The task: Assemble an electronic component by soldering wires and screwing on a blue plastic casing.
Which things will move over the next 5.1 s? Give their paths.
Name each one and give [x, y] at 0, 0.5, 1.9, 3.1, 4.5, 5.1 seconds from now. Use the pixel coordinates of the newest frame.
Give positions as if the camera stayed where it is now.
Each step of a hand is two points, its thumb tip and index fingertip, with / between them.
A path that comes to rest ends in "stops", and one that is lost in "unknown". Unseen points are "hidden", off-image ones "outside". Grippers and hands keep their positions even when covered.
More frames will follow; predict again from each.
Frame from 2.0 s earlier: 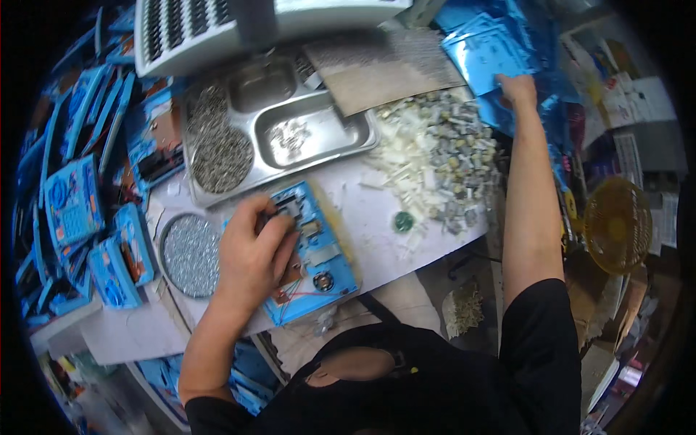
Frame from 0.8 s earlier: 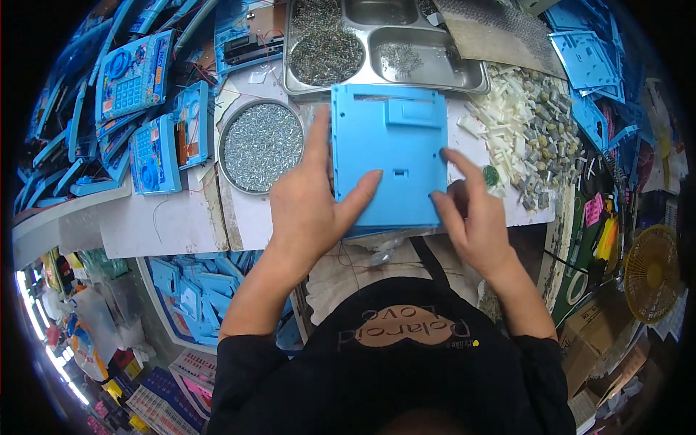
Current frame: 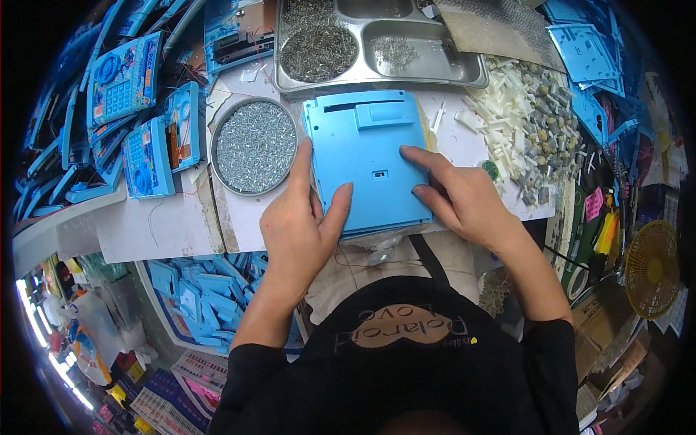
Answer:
blue plastic back cover: [370, 162] [368, 163] [352, 165] [366, 164] stops
left hand: [344, 190]/[300, 143] [329, 217]/[313, 172] [322, 217]/[309, 195] [357, 211]/[368, 183] [301, 146]/[298, 143] [308, 137]/[296, 142]
right hand: [417, 191]/[406, 149] [420, 192]/[398, 149] [357, 229]/[333, 190] [402, 68]/[402, 59] [385, 64]/[387, 62] [400, 94]/[406, 90]

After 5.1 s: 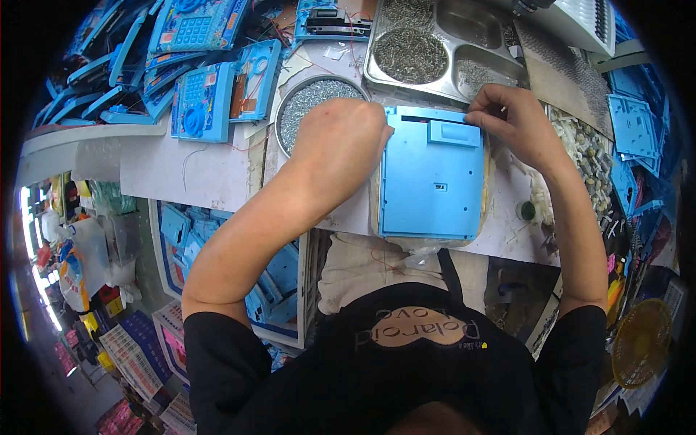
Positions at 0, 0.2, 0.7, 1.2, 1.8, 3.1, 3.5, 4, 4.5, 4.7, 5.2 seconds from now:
dark gray electric screwdriver: [533, 4] [533, 4] [533, 4] [533, 4] hidden hidden [624, 161] [623, 267] [606, 282] [596, 291] [604, 281]
left hand: [384, 130]/[369, 130] [392, 134]/[375, 132] [396, 137]/[375, 129] [316, 128]/[310, 125] [402, 185]/[395, 184] [307, 137]/[300, 135] [370, 167]/[358, 160] [456, 234]/[457, 224] [443, 198]/[433, 191] [425, 202]/[415, 198] [434, 209]/[419, 205]
right hand: [474, 118]/[479, 116] [478, 108]/[486, 106] [409, 71]/[415, 61] [330, 100]/[336, 95] [469, 179]/[468, 162] unknown

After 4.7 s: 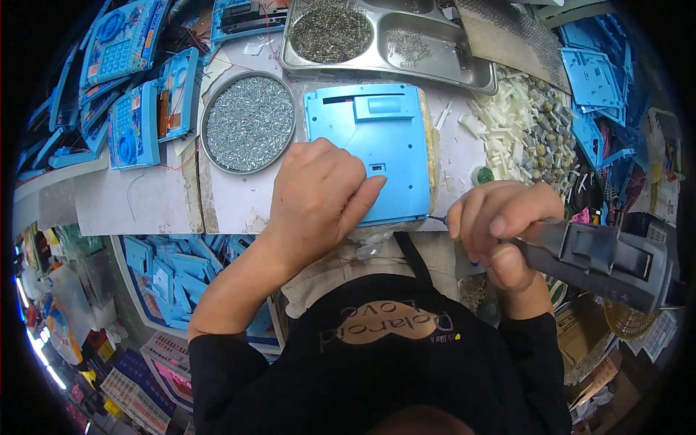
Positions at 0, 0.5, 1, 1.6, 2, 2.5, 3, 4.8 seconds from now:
dark gray electric screwdriver: [576, 254] [576, 241] [563, 165] [529, 40] [544, 72] [405, 34] outside [334, 102]
left hand: [366, 188]/[352, 185] [377, 194]/[359, 192] [379, 199]/[369, 189] [378, 198]/[368, 188] [372, 191]/[366, 178] [332, 173]/[313, 153] [261, 134]/[252, 129] [317, 179]/[305, 176]
right hand: [487, 266]/[500, 228] [477, 246]/[499, 232] [446, 160]/[467, 164] [418, 39]/[439, 48] [535, 90]/[481, 22] [327, 100]/[287, 60] [285, 26]/[289, 15] [232, 171]/[239, 114]

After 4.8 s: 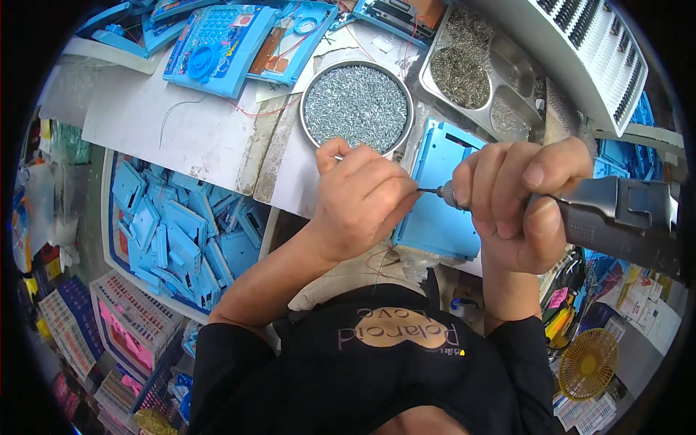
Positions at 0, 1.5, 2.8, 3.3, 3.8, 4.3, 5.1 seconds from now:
blue plastic back cover: [444, 188] [444, 188] [444, 188] [452, 199] [145, 227] hidden hidden
blue toy casing with circuit board: hidden hidden hidden [450, 203] [147, 231] hidden hidden
blue toy casing with circuit board: [220, 49] [220, 49] [220, 49] [220, 49] [220, 49] [220, 41] [474, 185]
dark gray electric screwdriver: [593, 217] [529, 312] [603, 272] [628, 275] [631, 215] [634, 206] [615, 84]
left hand: [413, 196]/[412, 191] [392, 256]/[382, 251] [441, 222]/[458, 205] [474, 177]/[485, 149] [140, 236]/[131, 255] [246, 82]/[215, 34] [402, 255]/[344, 163]
right hand: [551, 216]/[533, 167] [433, 290]/[454, 262] [571, 259]/[569, 234] [614, 265]/[617, 237] [622, 203]/[622, 191] [605, 210]/[622, 169] [506, 195]/[473, 173]

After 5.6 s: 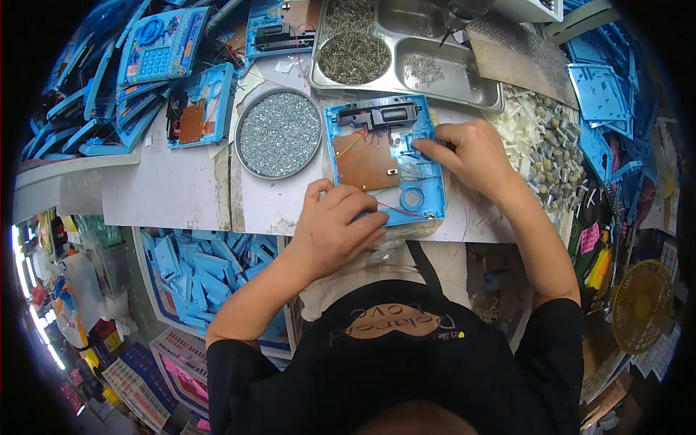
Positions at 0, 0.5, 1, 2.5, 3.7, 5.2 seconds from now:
left hand: [374, 231]/[382, 219] [392, 236]/[396, 212] [364, 250]/[368, 236] [340, 241]/[342, 231] [340, 237]/[342, 223] [384, 219]/[383, 201]
right hand: [418, 147]/[443, 153] [452, 206]/[454, 205] [389, 245]/[381, 211] unknown

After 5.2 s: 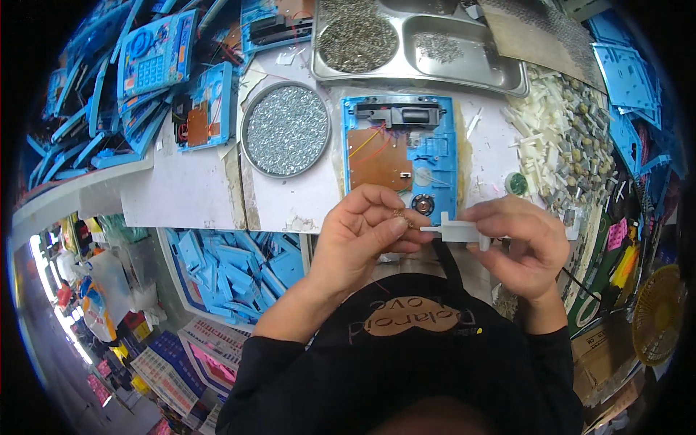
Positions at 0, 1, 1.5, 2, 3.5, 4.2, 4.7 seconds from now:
light gray plastic plunger: [460, 232] [515, 199] [440, 181] [427, 179] [441, 180] stops
dark gray plastic plunger: hidden hidden hidden hidden [563, 177] [536, 179] [521, 185]
left hand: [397, 222]/[396, 201] [438, 191]/[435, 184] [395, 160]/[391, 155] [393, 162]/[389, 158] [541, 63]/[513, 54] [563, 45]/[563, 32] [421, 226]/[431, 214]
right hand: [473, 244]/[480, 222] [512, 215]/[525, 188] [461, 198]/[459, 182] [448, 196]/[450, 176] [567, 190]/[570, 186] [536, 201]/[537, 171] [527, 194]/[520, 171]

